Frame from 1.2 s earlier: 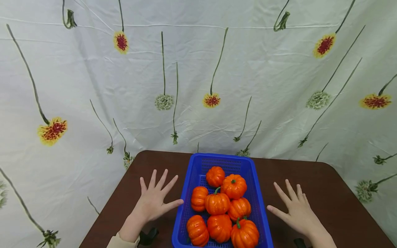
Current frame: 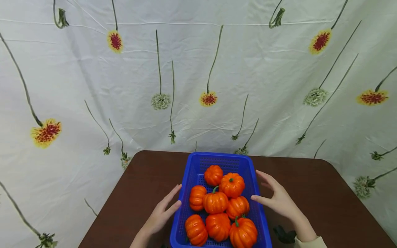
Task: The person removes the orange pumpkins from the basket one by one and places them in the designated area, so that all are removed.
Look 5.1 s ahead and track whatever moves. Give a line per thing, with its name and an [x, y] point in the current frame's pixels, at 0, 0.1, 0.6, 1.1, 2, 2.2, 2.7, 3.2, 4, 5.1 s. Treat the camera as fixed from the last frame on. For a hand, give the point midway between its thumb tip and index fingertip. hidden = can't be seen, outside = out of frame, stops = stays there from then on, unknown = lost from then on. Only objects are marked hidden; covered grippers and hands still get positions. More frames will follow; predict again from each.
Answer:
small orange pumpkin: [232, 185] [232, 185] [232, 185] [232, 185] [232, 185] [233, 186] [234, 184] [244, 177] [265, 173] [273, 187]
right hand: [246, 183] [244, 182] [236, 181] [229, 182] [229, 185] [229, 184] [232, 182] [242, 177] [263, 175] [270, 188]

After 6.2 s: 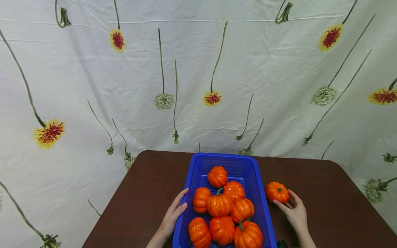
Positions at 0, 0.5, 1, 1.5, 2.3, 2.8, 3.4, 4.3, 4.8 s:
right hand: [274, 194] [273, 192] [275, 187] [276, 176] [257, 169] [235, 175] [223, 184] [219, 195] [217, 198]

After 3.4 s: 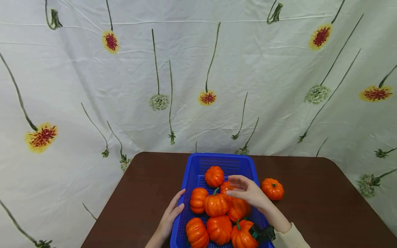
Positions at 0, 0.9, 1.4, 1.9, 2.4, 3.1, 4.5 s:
small orange pumpkin: [216, 205] [216, 205] [216, 204] [217, 203] [221, 192] [237, 175] [289, 173]
right hand: [220, 184] [215, 195] [214, 198] [216, 197] [219, 186] [236, 174] [287, 174]

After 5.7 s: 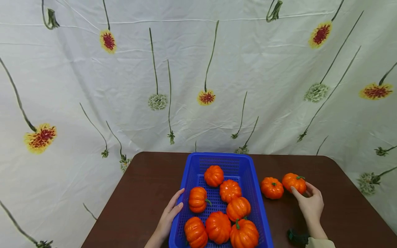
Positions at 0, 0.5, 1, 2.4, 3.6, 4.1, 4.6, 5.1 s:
right hand: [291, 184] [291, 187] [289, 189] [276, 174] [232, 207] [229, 216] [230, 218] [235, 213]

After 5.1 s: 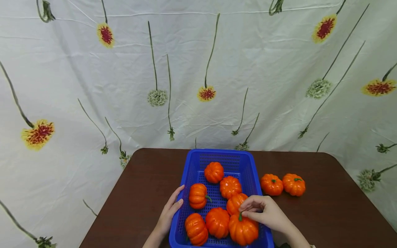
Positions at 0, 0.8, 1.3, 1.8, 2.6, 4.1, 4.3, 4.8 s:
small orange pumpkin: [243, 229] [257, 204] [278, 191] [300, 182] [321, 183] [315, 184] stops
right hand: [235, 210] [260, 192] [282, 183] [306, 174] [326, 176] [318, 178] [321, 176] [313, 166]

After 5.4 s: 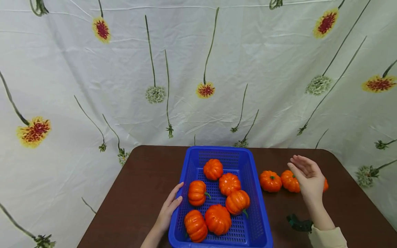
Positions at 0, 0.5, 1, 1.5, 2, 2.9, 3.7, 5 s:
small orange pumpkin: [238, 202] [238, 202] [238, 202] [238, 202] [238, 202] [238, 203] [236, 202] [252, 192]
right hand: [285, 162] [258, 172] [238, 186] [229, 194] [226, 196] [227, 200] [226, 200] [250, 182]

